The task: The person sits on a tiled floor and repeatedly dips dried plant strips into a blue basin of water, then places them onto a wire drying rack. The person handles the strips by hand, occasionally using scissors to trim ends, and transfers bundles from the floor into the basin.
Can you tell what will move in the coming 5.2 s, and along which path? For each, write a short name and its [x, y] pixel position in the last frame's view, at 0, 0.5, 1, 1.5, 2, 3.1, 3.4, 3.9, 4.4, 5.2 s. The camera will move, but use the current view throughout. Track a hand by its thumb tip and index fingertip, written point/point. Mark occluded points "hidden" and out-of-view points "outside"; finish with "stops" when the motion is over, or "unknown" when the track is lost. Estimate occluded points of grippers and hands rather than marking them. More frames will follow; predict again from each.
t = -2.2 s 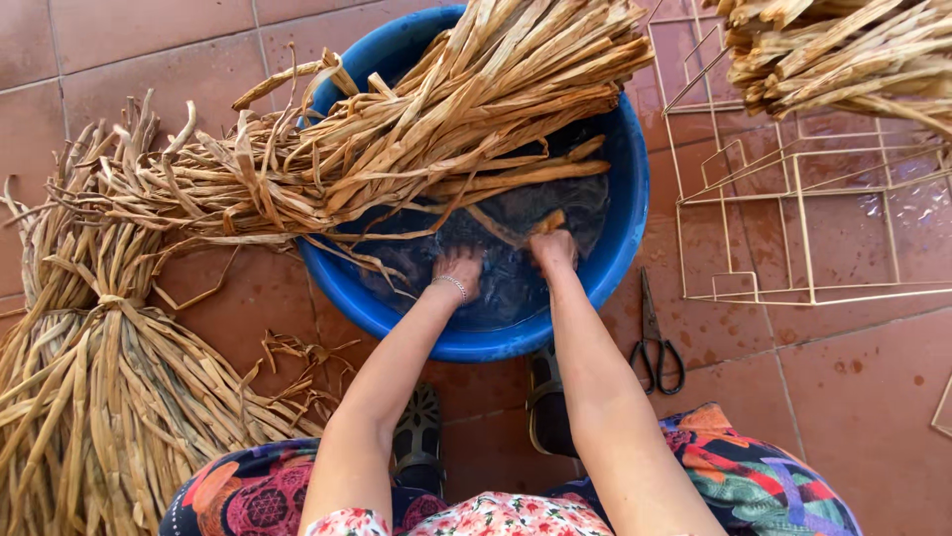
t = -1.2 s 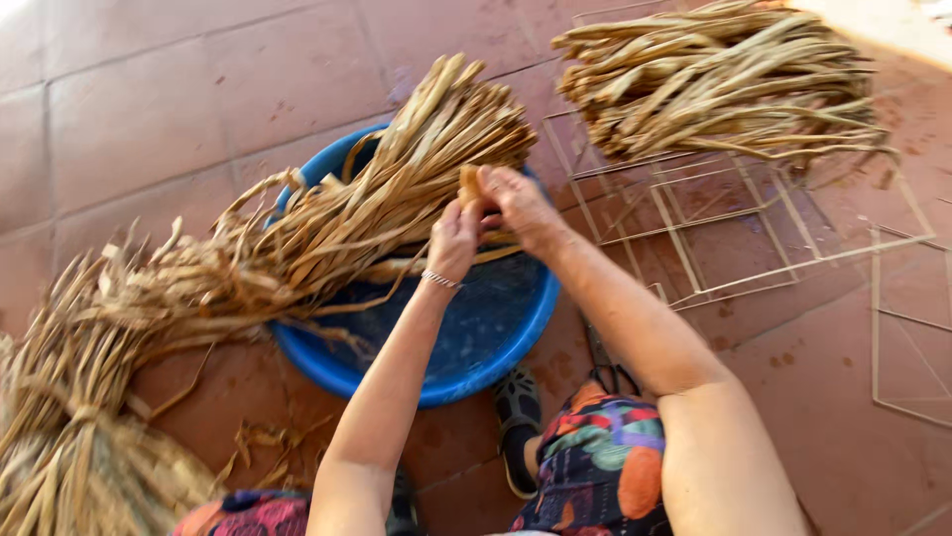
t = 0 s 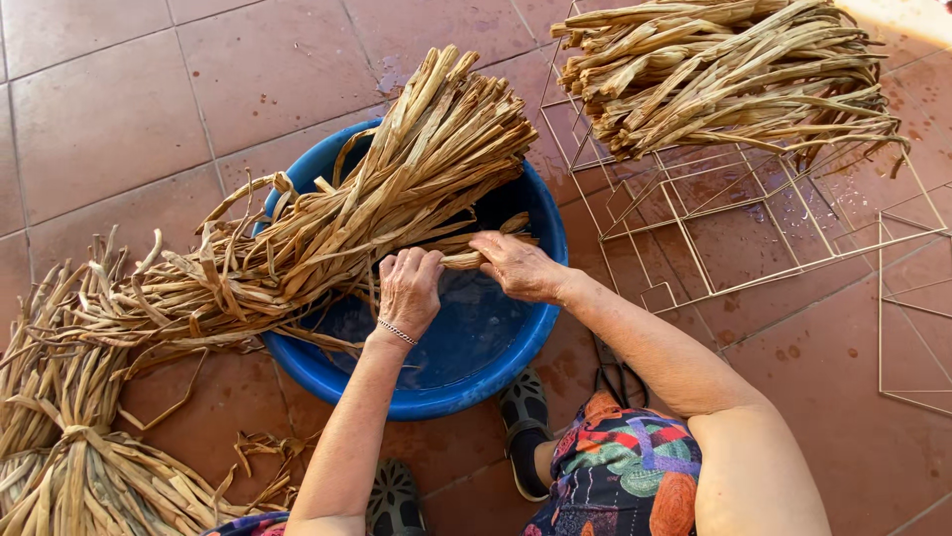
small bunch of dried plant strips: [461, 261] [451, 266] [468, 265] [455, 266] [460, 274] [436, 249] [472, 220] [554, 218] [597, 222] [475, 349]
left hand: [439, 266]/[439, 255] [431, 256]/[430, 240] [459, 282]/[455, 288] [430, 269]/[435, 251] [455, 282]/[457, 297] [429, 254]/[433, 248] [466, 243]/[465, 241] [527, 264]/[517, 276] [500, 321]/[493, 326] [432, 298]/[425, 280]
right hand: [482, 269]/[473, 247] [466, 279]/[458, 282] [492, 264]/[487, 259] [469, 279]/[474, 274] [477, 274]/[472, 267] [453, 233]/[445, 222] [480, 191]/[460, 202] [616, 109]/[603, 120] [747, 80]/[723, 85] [462, 282]/[466, 274]

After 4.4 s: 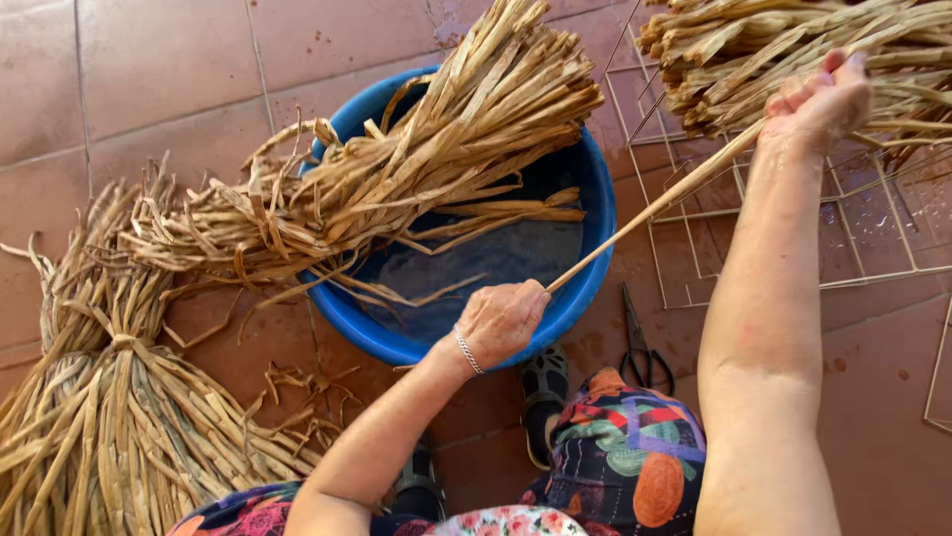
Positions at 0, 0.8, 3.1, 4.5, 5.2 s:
small bunch of dried plant strips: [654, 205] [503, 319] [621, 200] [532, 284] [581, 205]
left hand: [537, 297]/[529, 300] [466, 262]/[461, 243] [447, 308]/[442, 309] [532, 227]/[526, 226] [567, 222]/[553, 228]
right hand: [860, 61]/[828, 65] [498, 250]/[503, 241] [851, 68]/[796, 106] [533, 216]/[531, 219] [602, 167]/[586, 175]

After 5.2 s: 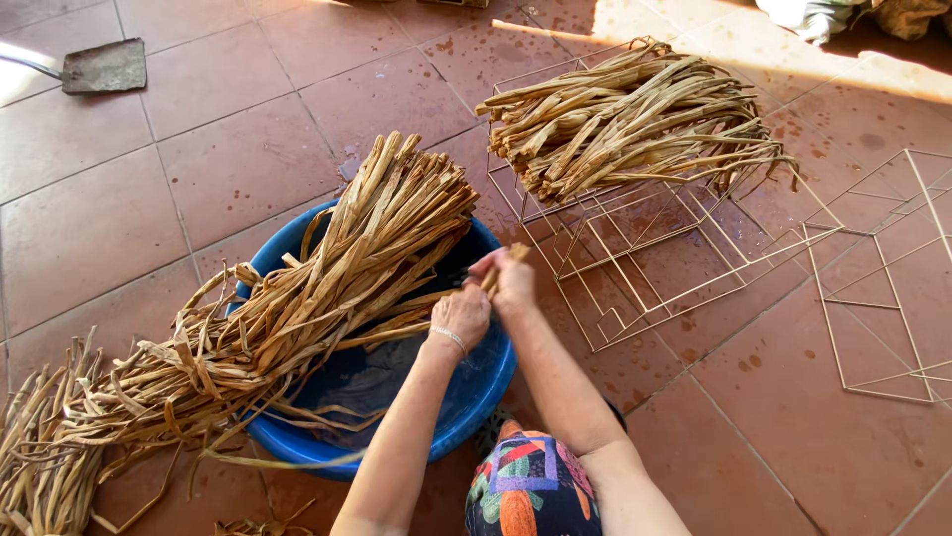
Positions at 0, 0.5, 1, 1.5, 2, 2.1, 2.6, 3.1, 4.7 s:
small bunch of dried plant strips: [492, 280] [512, 273] [509, 256] [508, 269] [475, 395] [476, 404] [476, 392] [457, 367] [529, 298]
left hand: [484, 296]/[475, 306] [493, 312]/[486, 319] [450, 341]/[442, 348] [389, 383]/[385, 390] [405, 348]/[406, 342] [410, 354]/[414, 344] [366, 329]/[371, 330] [414, 324]/[408, 319] [506, 316]/[499, 325]
right hand: [500, 245]/[488, 255] [571, 187]/[558, 193] [609, 135]/[601, 137] [632, 144]/[620, 147] [451, 319]/[452, 323] [444, 338]/[442, 339] [441, 318]/[439, 324] [437, 300]/[431, 298] [583, 216]/[574, 223]

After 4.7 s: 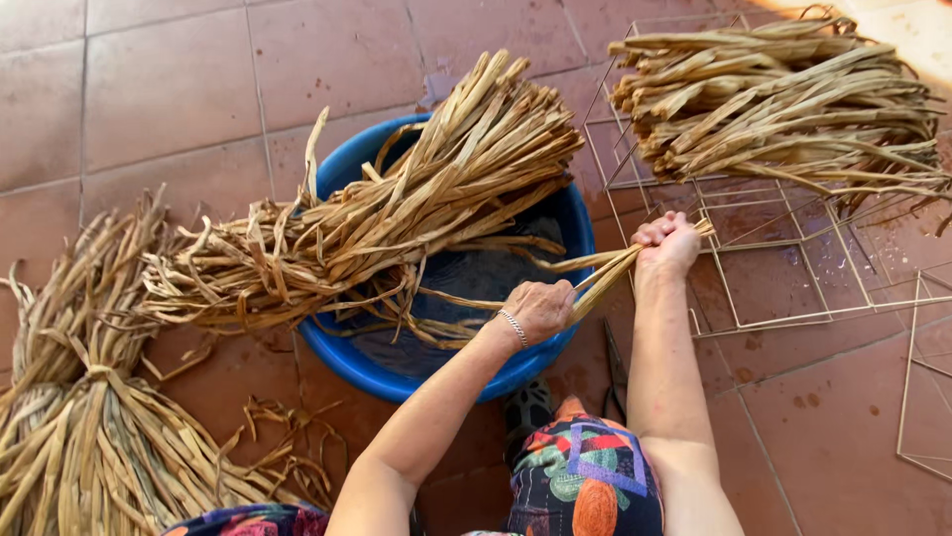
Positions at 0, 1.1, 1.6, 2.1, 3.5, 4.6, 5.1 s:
small bunch of dried plant strips: [598, 280] [621, 241] [535, 315] [505, 339] [540, 308] [509, 309] [519, 312]
left hand: [573, 294]/[562, 300] [441, 342]/[437, 343] [468, 339]/[466, 297] [442, 316]/[435, 321] [523, 289]/[526, 284] [509, 271]/[515, 262] [533, 321]/[531, 269]

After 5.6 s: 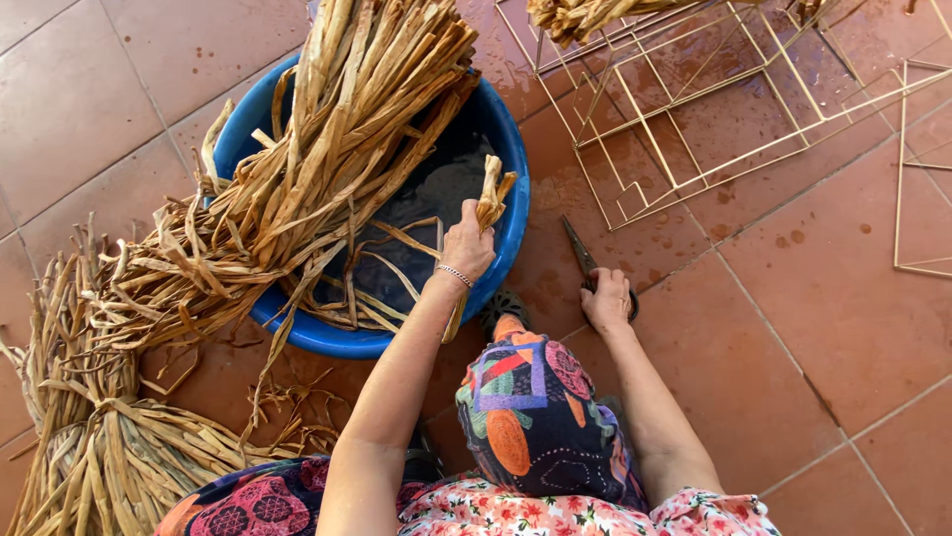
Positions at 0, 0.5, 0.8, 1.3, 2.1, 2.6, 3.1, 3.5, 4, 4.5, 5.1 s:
small bunch of dried plant strips: [480, 231] [508, 218] [500, 221] [513, 223] [519, 226] [502, 224] [503, 239] [479, 199] [518, 186] [577, 180] [444, 226]
black scissors: [591, 271] [586, 276] [590, 282] [579, 307] [576, 298] [576, 300] [588, 301] stops
left hand: [487, 229]/[479, 208] [507, 221]/[503, 188] [513, 228]/[505, 217] [533, 232]/[522, 218] [540, 237]/[529, 223] [515, 238]/[509, 205] [520, 249]/[520, 217] [501, 199]/[500, 175] [520, 231]/[495, 153] [475, 231]/[471, 227] [397, 250]/[390, 249]
right hand: [577, 284]/[589, 265] [593, 302]/[607, 275] [584, 296]/[602, 274] [592, 320]/[566, 290] [568, 306]/[563, 297] [573, 327]/[594, 300] [517, 187]/[505, 164] [499, 223]/[500, 173] [543, 141]/[524, 161] [774, 56]/[759, 94] [441, 192]/[439, 193]

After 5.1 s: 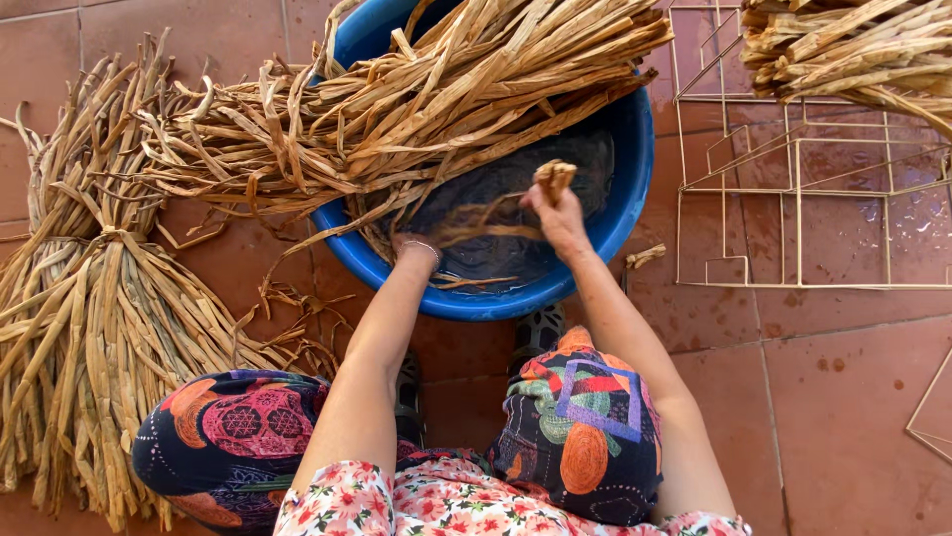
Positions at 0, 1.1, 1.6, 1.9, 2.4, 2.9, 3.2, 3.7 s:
small bunch of dried plant strips: [513, 216] hidden hidden outside outside [930, 159] [894, 151] [894, 151]
single dried plant strip: hidden hidden [531, 151] [531, 151] [531, 151] [531, 151] [531, 151] [520, 209]
left hand: [455, 217]/[446, 211] [446, 225]/[442, 181] [434, 244]/[432, 225] [429, 257]/[430, 239] [431, 262]/[428, 251] [449, 245]/[449, 239] [500, 217]/[509, 179] [510, 238]/[506, 230]

